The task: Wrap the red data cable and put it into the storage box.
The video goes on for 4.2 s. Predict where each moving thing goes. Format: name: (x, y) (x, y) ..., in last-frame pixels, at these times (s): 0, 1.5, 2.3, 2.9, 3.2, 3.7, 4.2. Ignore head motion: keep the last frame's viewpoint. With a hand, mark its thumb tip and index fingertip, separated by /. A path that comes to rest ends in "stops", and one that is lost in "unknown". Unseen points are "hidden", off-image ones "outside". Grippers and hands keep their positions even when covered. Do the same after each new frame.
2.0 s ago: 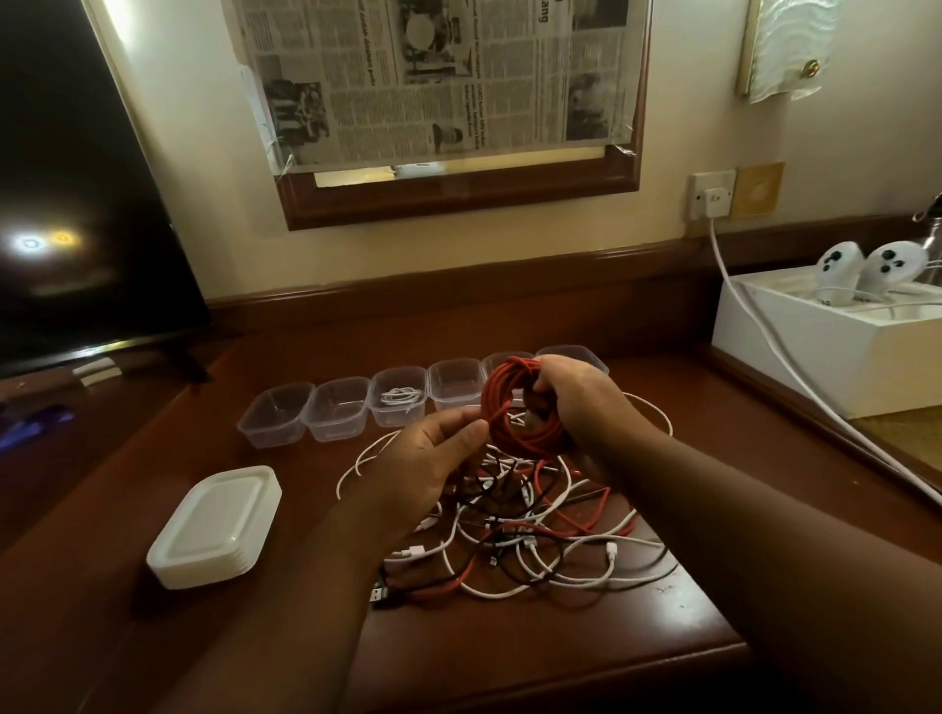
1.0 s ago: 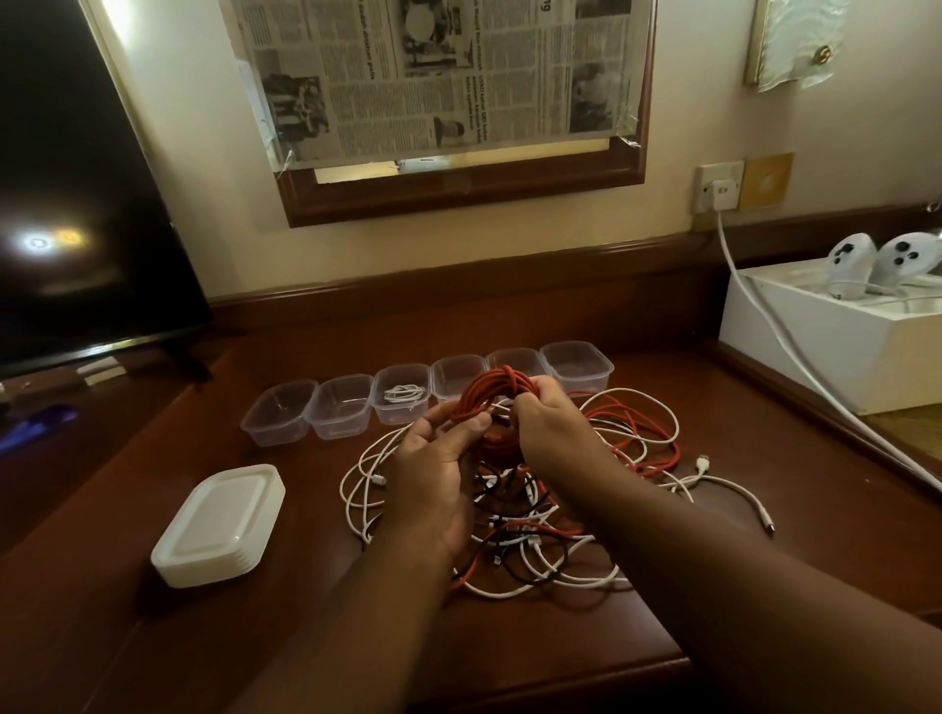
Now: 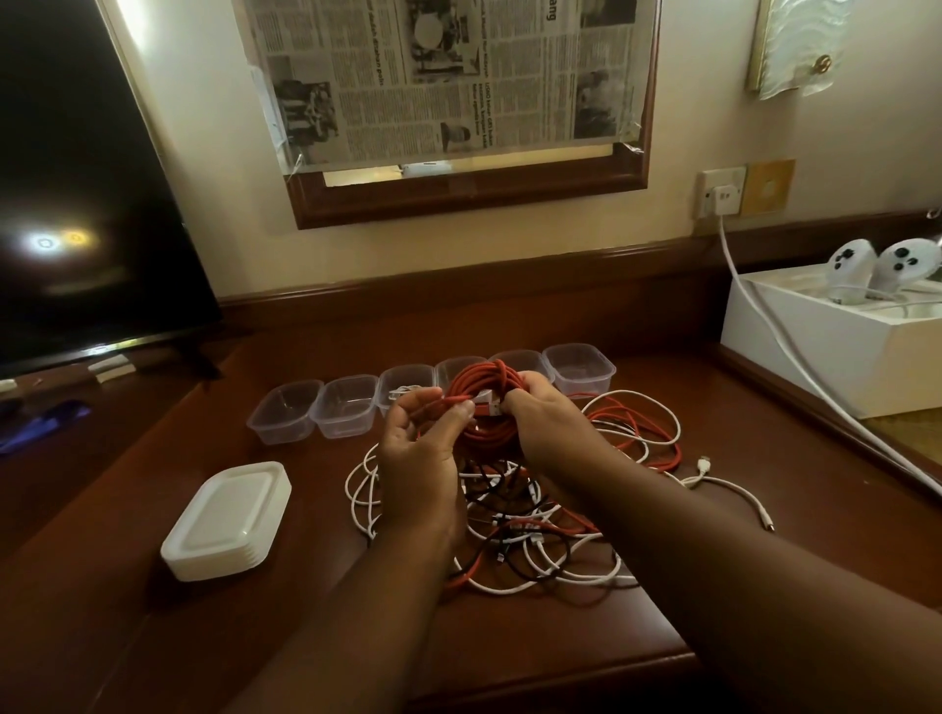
red data cable: (486, 402) (504, 407) (507, 433) (519, 424) (516, 430) (509, 431) (505, 423)
left hand: (469, 405)/(447, 389) (526, 418)/(508, 407) (522, 451)/(508, 430) (527, 446)/(515, 418) (519, 446)/(514, 426) (514, 438)/(507, 420) (499, 428)/(502, 406)
right hand: (500, 393)/(486, 386) (511, 383)/(503, 398) (514, 410)/(510, 414) (520, 399)/(516, 410) (513, 406)/(511, 414) (513, 405)/(508, 415) (514, 405)/(502, 406)

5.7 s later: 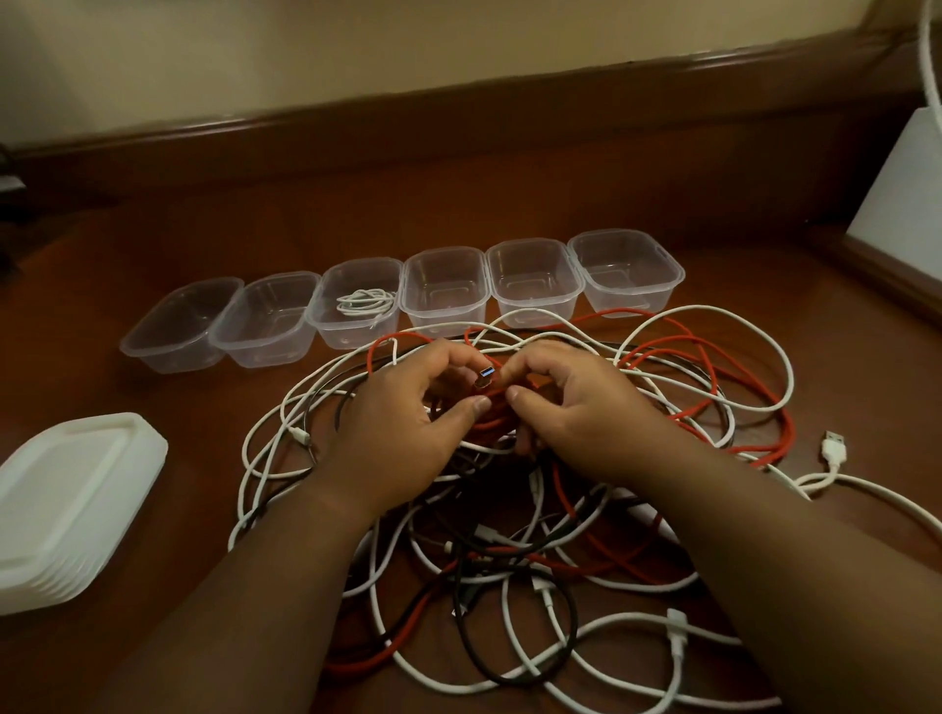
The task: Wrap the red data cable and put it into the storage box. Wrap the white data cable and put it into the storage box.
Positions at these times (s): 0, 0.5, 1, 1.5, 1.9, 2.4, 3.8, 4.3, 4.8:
red data cable: (490, 397) (491, 396) (489, 388) (501, 338) (509, 340) (453, 349) (448, 288) (457, 285) (443, 286)
left hand: (484, 397)/(492, 366) (496, 396)/(499, 379) (488, 390)/(496, 365) (501, 386)/(508, 379) (502, 394)/(506, 377) (436, 354)/(429, 315) (448, 252)/(447, 253) (451, 282)/(454, 269) (421, 398)/(423, 411)
right hand: (503, 390)/(490, 387) (504, 372)/(494, 377) (503, 368)/(499, 379) (528, 351)/(504, 353) (520, 355)/(499, 357) (468, 360)/(455, 331) (444, 409)/(453, 353) (443, 405)/(454, 353) (466, 374)/(458, 364)

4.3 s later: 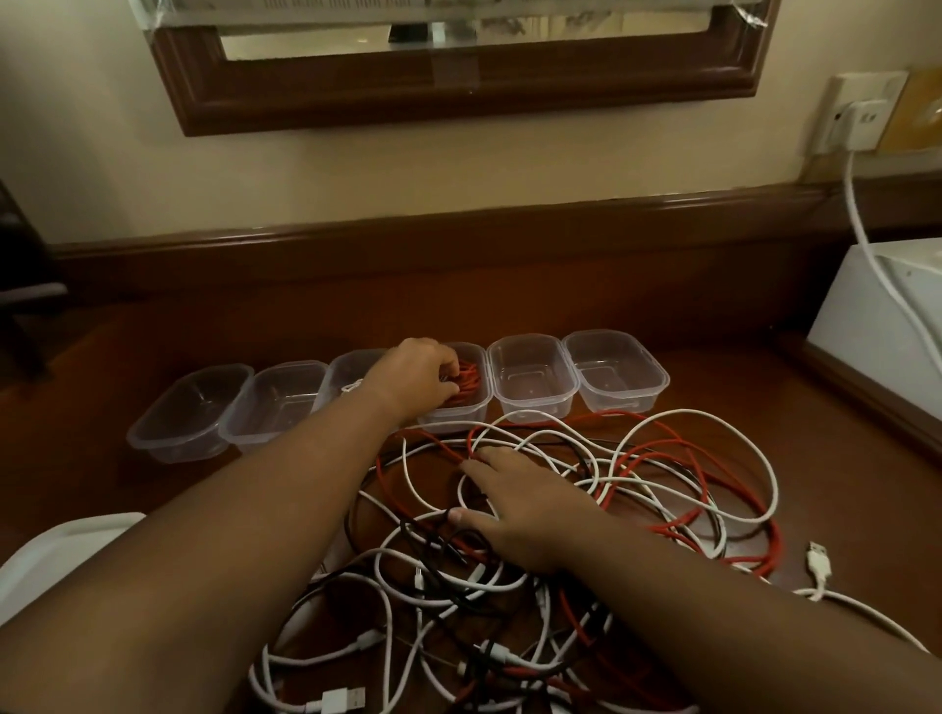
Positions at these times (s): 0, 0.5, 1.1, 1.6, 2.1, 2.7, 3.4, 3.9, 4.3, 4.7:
white data cable: hidden hidden hidden (444, 558) (446, 326) (619, 352) (574, 373) (727, 257) (659, 395) (613, 382)
left hand: (456, 381)/(459, 367) (437, 513)/(435, 522) (405, 592)/(421, 578) (426, 594)/(415, 584) (424, 381)/(427, 419) (584, 329)/(579, 304) (549, 528)/(530, 529) (612, 491)/(600, 460) (602, 349)/(565, 362) (551, 337)/(549, 314)
right hand: (450, 510)/(459, 452) (475, 482)/(466, 469) (465, 644)/(450, 584) (458, 557)/(456, 563) (470, 394)/(510, 407) (506, 472)/(489, 403) (599, 377)/(611, 395) (754, 232)/(711, 259) (647, 400)/(678, 365) (634, 296)/(638, 368)

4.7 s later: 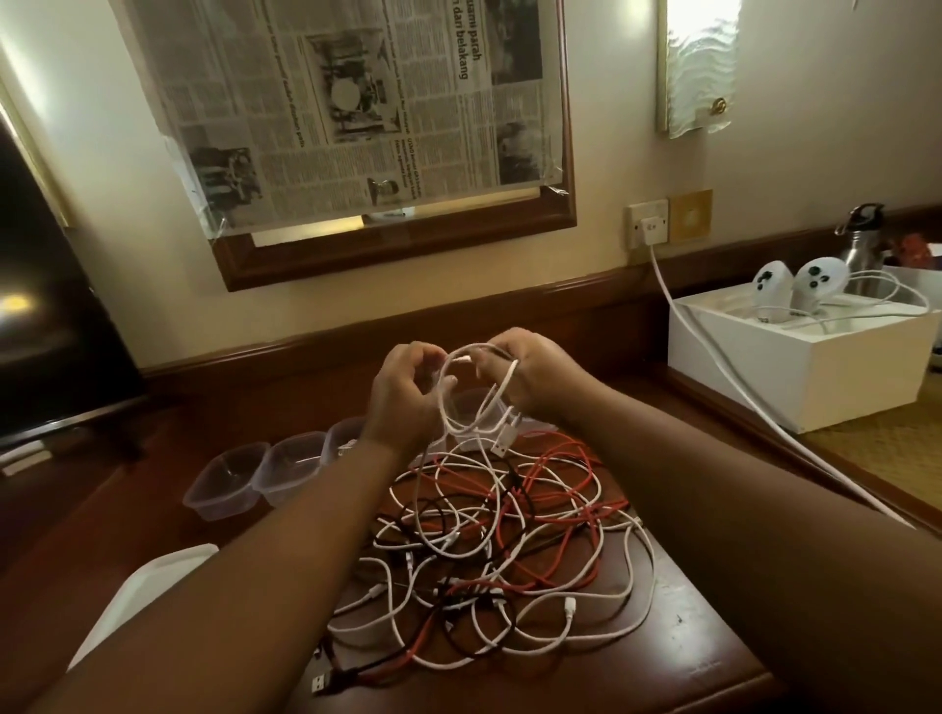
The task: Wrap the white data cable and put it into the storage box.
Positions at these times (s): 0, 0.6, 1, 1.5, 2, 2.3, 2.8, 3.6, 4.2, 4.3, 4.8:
white data cable: (477, 392) (504, 350) (506, 368) outside outside outside (336, 642) (435, 626) (434, 599) (442, 610) (470, 505)
left hand: (452, 377)/(447, 366) (430, 395)/(438, 397) (393, 399)/(421, 399) (311, 395)/(357, 433) (376, 468)/(405, 518) (396, 476)/(408, 517) (399, 535)/(417, 541) (414, 522)/(412, 565) (418, 583)/(418, 584) (421, 576)/(417, 585) (442, 589)/(441, 579)
right hand: (472, 352)/(476, 381) (579, 239)/(553, 258) (556, 259)/(548, 280) outside/(434, 672) (455, 580)/(410, 572) (393, 449)/(391, 540) (419, 494)/(445, 519) (397, 554)/(332, 586) (422, 547)/(453, 636) (422, 554)/(445, 655) (433, 550)/(431, 539)

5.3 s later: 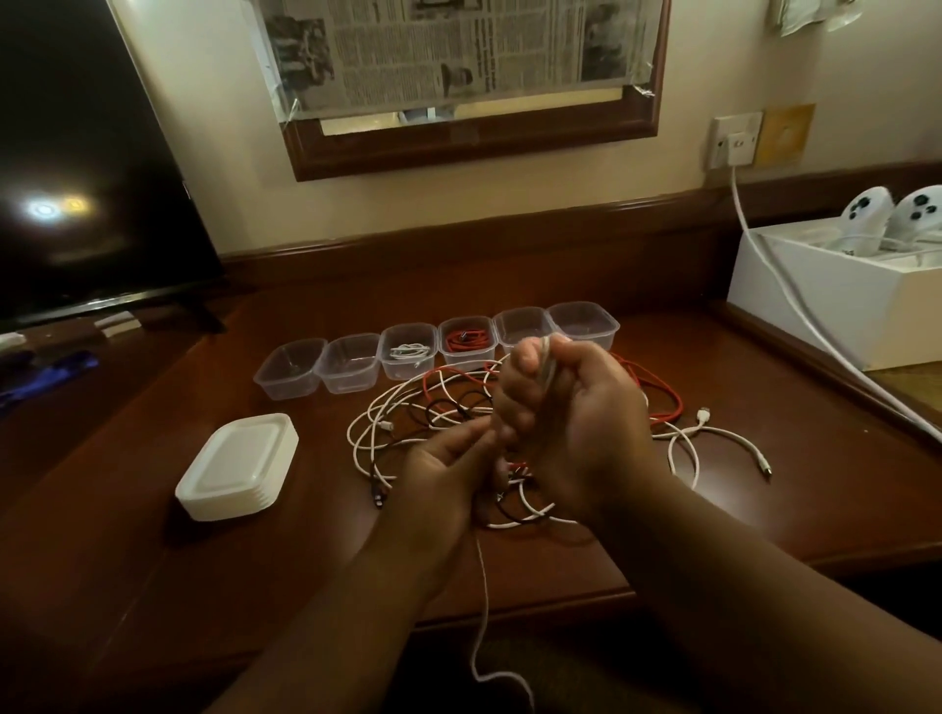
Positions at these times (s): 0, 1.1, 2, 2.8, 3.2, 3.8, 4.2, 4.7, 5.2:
white data cable: (542, 380) (501, 380) (496, 395) (522, 420) (509, 439) (491, 412) (482, 358) (489, 328) (500, 363)
left hand: (506, 433)/(526, 428) (479, 441)/(483, 430) (484, 382)/(497, 397) (505, 395)/(530, 402) (494, 349)/(536, 406) (475, 330)/(505, 367) (452, 304)/(492, 325) (475, 323)/(485, 317) (490, 356)/(494, 339)
right hand: (539, 337)/(522, 374) (446, 387)/(481, 436) (507, 327)/(465, 374) (482, 351)/(503, 461) (490, 326)/(529, 409) (479, 348)/(482, 388) (489, 309)/(488, 347) (503, 294)/(490, 322) (508, 338)/(508, 358)

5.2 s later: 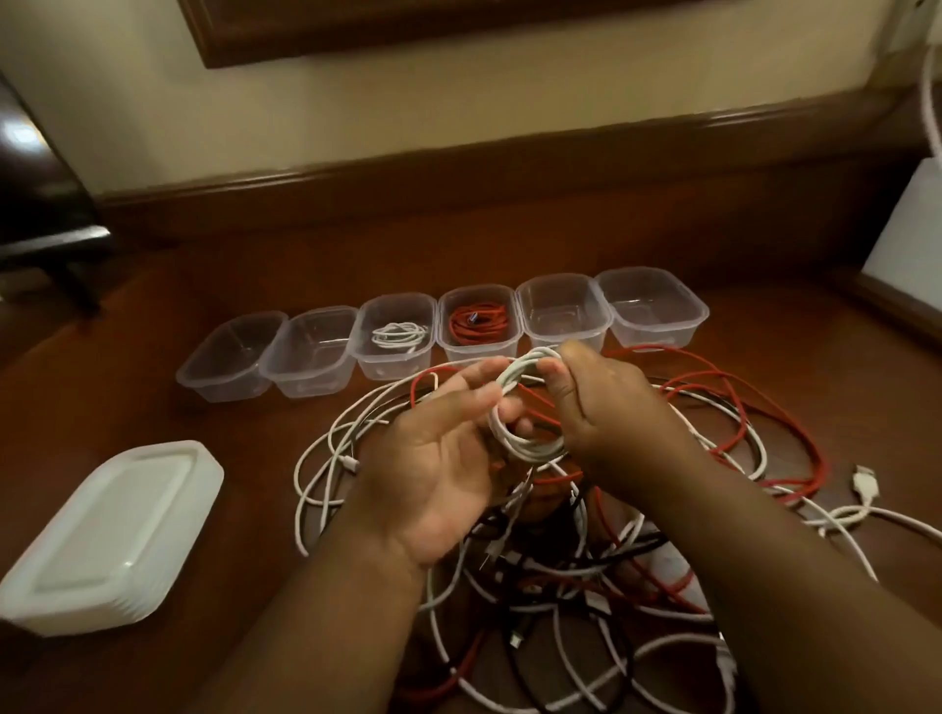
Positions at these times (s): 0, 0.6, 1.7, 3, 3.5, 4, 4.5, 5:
white data cable: (530, 405) (546, 392) (562, 377) (523, 351) (522, 353) (508, 367) (517, 377) (512, 381)
left hand: (513, 400)/(520, 360) (487, 394)/(502, 389) (544, 415)/(557, 386) (507, 381)/(523, 369) (496, 375)/(501, 365) (490, 377)/(504, 385) (505, 416)/(512, 391) (510, 410)/(522, 411)
right hand: (547, 361)/(542, 382) (563, 358)/(571, 381) (610, 336)/(572, 373) (572, 345)/(541, 370) (546, 367)/(525, 352) (532, 377)/(516, 387) (533, 374)/(513, 381) (532, 380)/(509, 375)

